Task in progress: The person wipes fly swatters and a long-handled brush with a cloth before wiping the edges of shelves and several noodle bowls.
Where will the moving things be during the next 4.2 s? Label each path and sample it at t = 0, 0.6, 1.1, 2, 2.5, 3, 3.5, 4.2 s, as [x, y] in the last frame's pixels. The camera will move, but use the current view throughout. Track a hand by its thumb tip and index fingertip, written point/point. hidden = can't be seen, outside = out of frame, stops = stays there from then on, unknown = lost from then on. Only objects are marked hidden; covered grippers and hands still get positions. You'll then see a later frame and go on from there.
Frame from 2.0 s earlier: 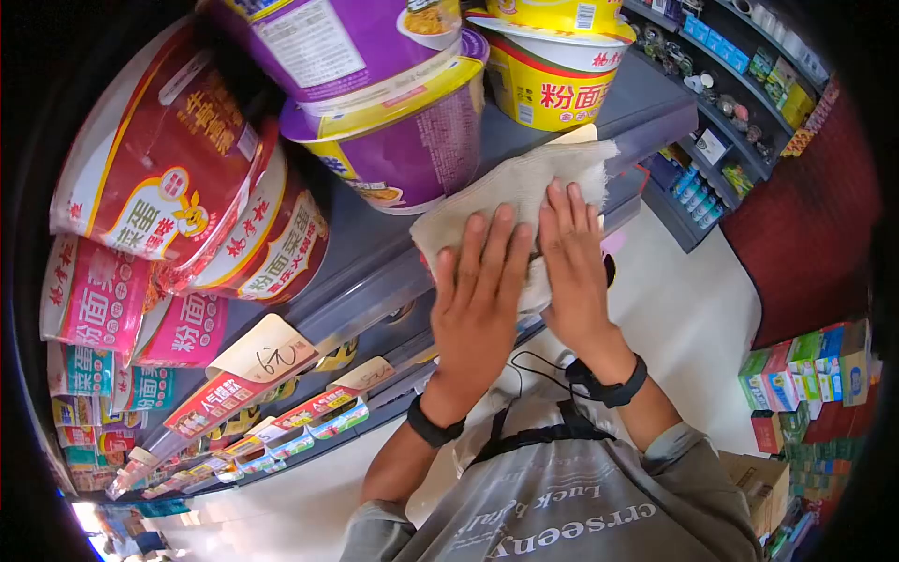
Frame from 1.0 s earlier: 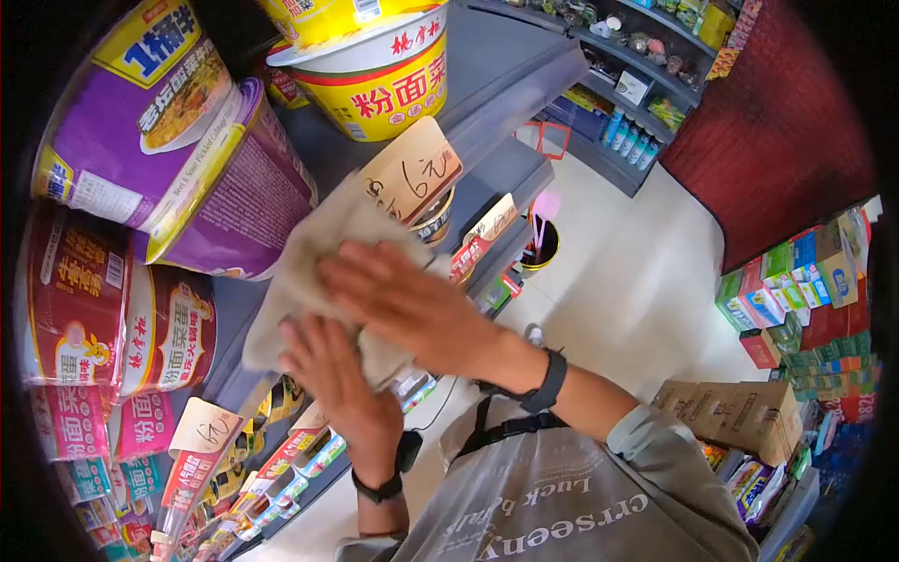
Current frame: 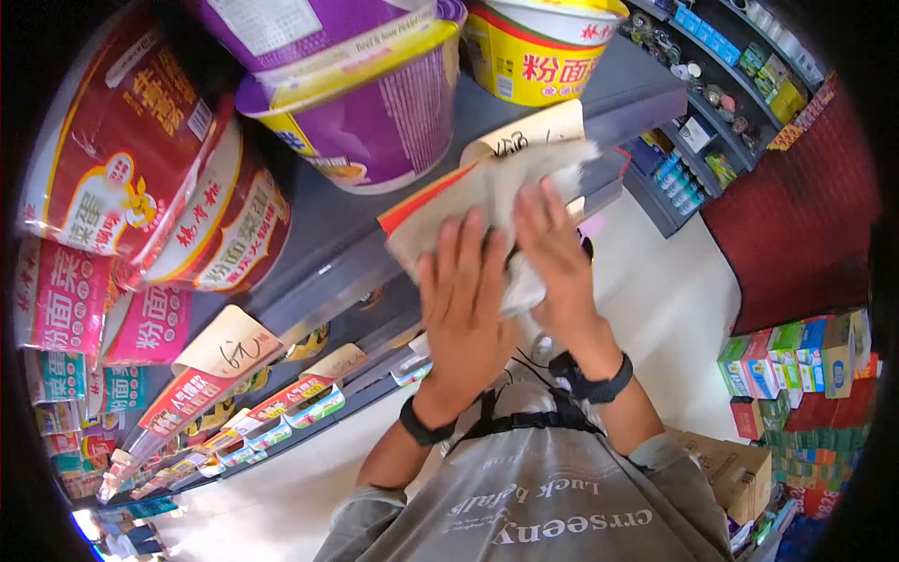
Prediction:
beige-white cleaning cloth: [494, 211] [510, 182] [494, 200] [474, 251] [456, 326] [477, 302] [477, 315] [436, 355]
red and tan price sign: [485, 152] [485, 152] [485, 152] [485, 152] [508, 187] [491, 194] [488, 196] [497, 195]
left hand: [498, 297]/[494, 233] [500, 261]/[509, 200] [485, 277]/[483, 227] [457, 301]/[465, 263] [416, 259]/[382, 213] [400, 262]/[363, 239] [402, 256]/[370, 235] [384, 296]/[370, 243]
right hand: [529, 263]/[515, 207] [515, 235]/[535, 175] [505, 255]/[509, 197] [542, 306]/[518, 232] [586, 111]/[583, 97] [576, 109]/[581, 103] [572, 107]/[579, 105] [577, 117]/[581, 106]

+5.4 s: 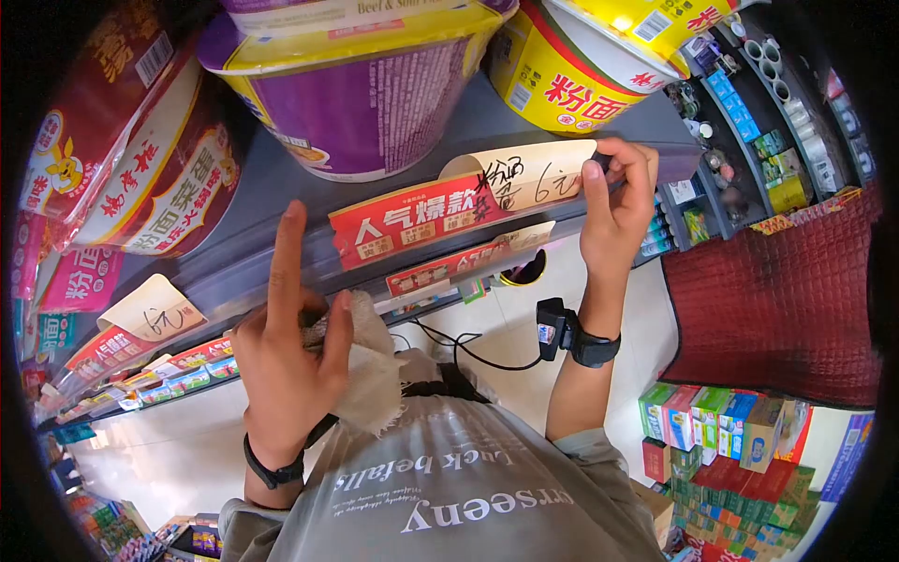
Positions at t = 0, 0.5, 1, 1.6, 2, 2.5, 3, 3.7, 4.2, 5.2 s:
beige-white cleaning cloth: [368, 368] [372, 378] [370, 376] [383, 377] [461, 356] [485, 341] [326, 358] [359, 378] [271, 412] [281, 463]
left hand: [334, 305]/[288, 213] [339, 308]/[289, 215] [341, 309]/[291, 217] [346, 309]/[289, 217] [415, 306]/[406, 236] [469, 381]/[499, 387] [342, 437]/[323, 457] [317, 403]/[302, 364] [232, 434]/[241, 416] [273, 456]/[285, 434]
right hand: [588, 162]/[596, 150] [590, 163]/[597, 149] [593, 165]/[599, 150] [595, 170]/[608, 146] [460, 440]/[506, 266] [497, 369]/[527, 311] [455, 438]/[465, 447] [415, 375]/[400, 342] [306, 422]/[317, 366] [293, 476]/[292, 465]

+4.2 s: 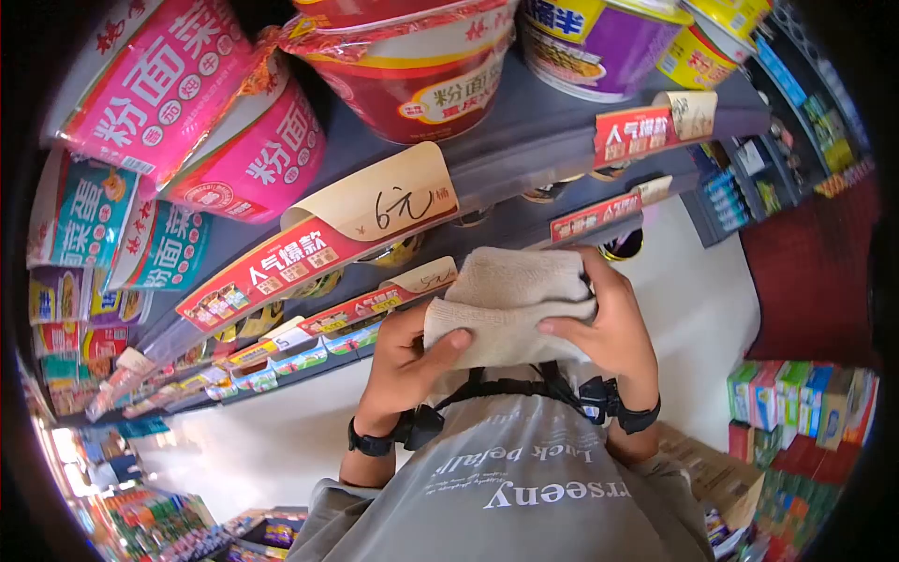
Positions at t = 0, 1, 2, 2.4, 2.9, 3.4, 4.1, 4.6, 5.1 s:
beige-white cleaning cloth: [513, 309] [497, 382] [497, 361] [517, 325] [526, 325] [513, 311] [504, 322] [487, 324] [514, 325]
left hand: [468, 338]/[473, 320] [495, 372]/[499, 351] [485, 364]/[499, 342] [491, 367]/[499, 346] [481, 360]/[485, 346] [444, 336]/[451, 321] [467, 364]/[466, 320] [435, 325]/[417, 315] [449, 306]/[410, 252]
right hand: [542, 322]/[560, 258] [509, 396]/[515, 379] [508, 358]/[512, 336] [526, 341]/[527, 333] [551, 321]/[557, 312] [583, 307]/[590, 303] [555, 296]/[566, 292] [539, 336]/[545, 286] [571, 350]/[565, 293]

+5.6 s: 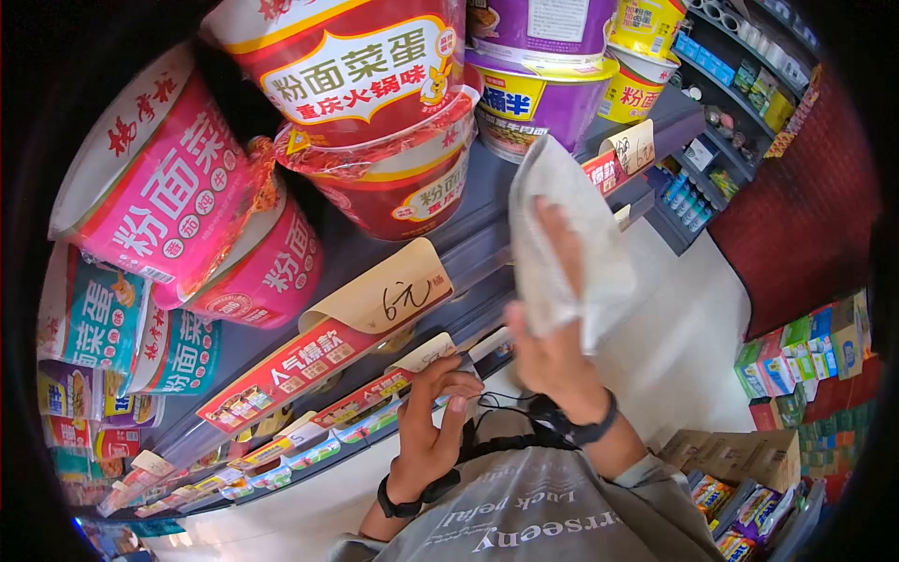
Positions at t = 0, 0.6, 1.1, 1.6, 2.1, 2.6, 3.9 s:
beige-white cleaning cloth: [569, 246] [465, 277] [436, 287] [411, 280] [438, 319] [566, 379] [629, 378]
left hand: [462, 395]/[456, 361] [507, 428]/[523, 388] [461, 398]/[438, 333] [407, 366]/[411, 305] [390, 392]/[395, 352] [580, 336]/[563, 350] [620, 365]/[615, 368]
right hand: [506, 306]/[523, 234] [436, 370]/[395, 326] [433, 406]/[388, 371] [464, 344]/[438, 279] [492, 376]/[477, 338] [641, 400]/[643, 389] [662, 393]/[677, 371]

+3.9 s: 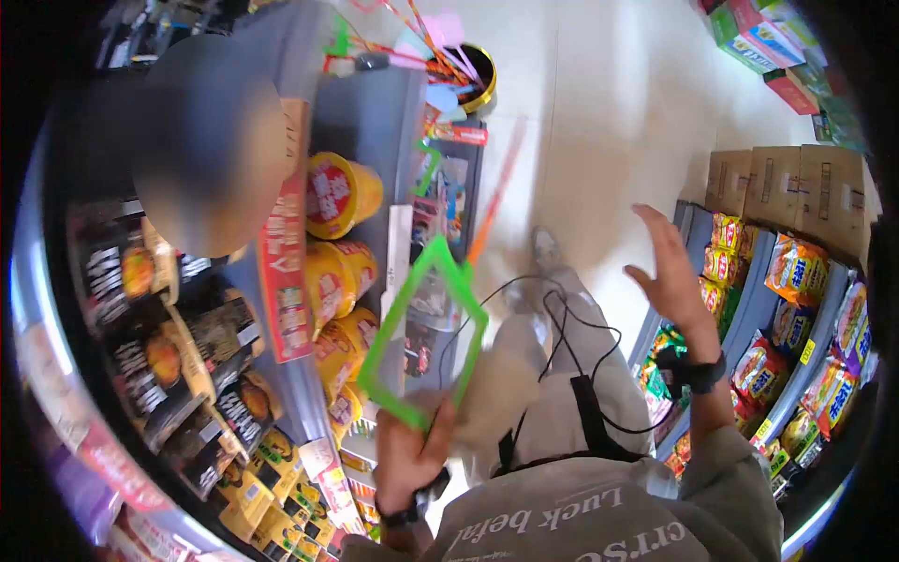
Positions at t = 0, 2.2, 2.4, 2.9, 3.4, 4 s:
beige-white cleaning cloth: [494, 393] hidden outside outside [495, 543] [518, 518]
green fly swatter with orange handle: [428, 330] hidden hidden hidden [654, 270] [495, 380]

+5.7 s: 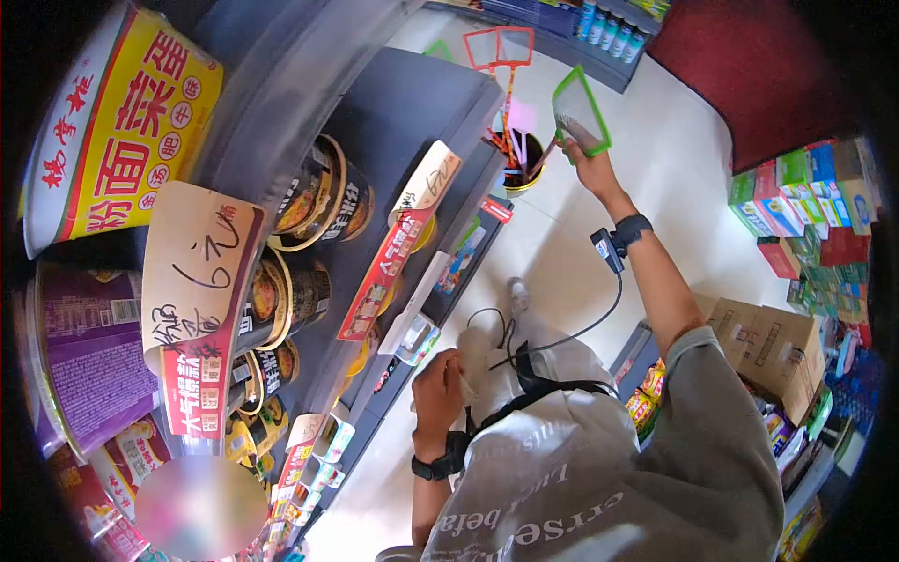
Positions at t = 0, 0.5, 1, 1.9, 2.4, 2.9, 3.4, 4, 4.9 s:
beige-white cleaning cloth: [475, 368] [459, 363] [434, 362] [387, 481] [402, 530] [448, 537] [445, 554] [380, 544] outside
green fly swatter with orange handle: [580, 112] [509, 153] [505, 145] hidden hidden hidden hidden hidden hidden
left hand: [453, 362]/[457, 355] [441, 367]/[446, 358] [431, 383]/[410, 367] [366, 478]/[358, 469] [385, 542]/[382, 508] [415, 541]/[408, 536] [408, 541]/[404, 532] outside outside
right hand: [567, 140]/[563, 125] [515, 168]/[518, 165] [513, 151]/[511, 132] [409, 483]/[408, 460] [432, 537]/[429, 535] [484, 552]/[485, 522] outside/[467, 534] outside/[393, 542] outside

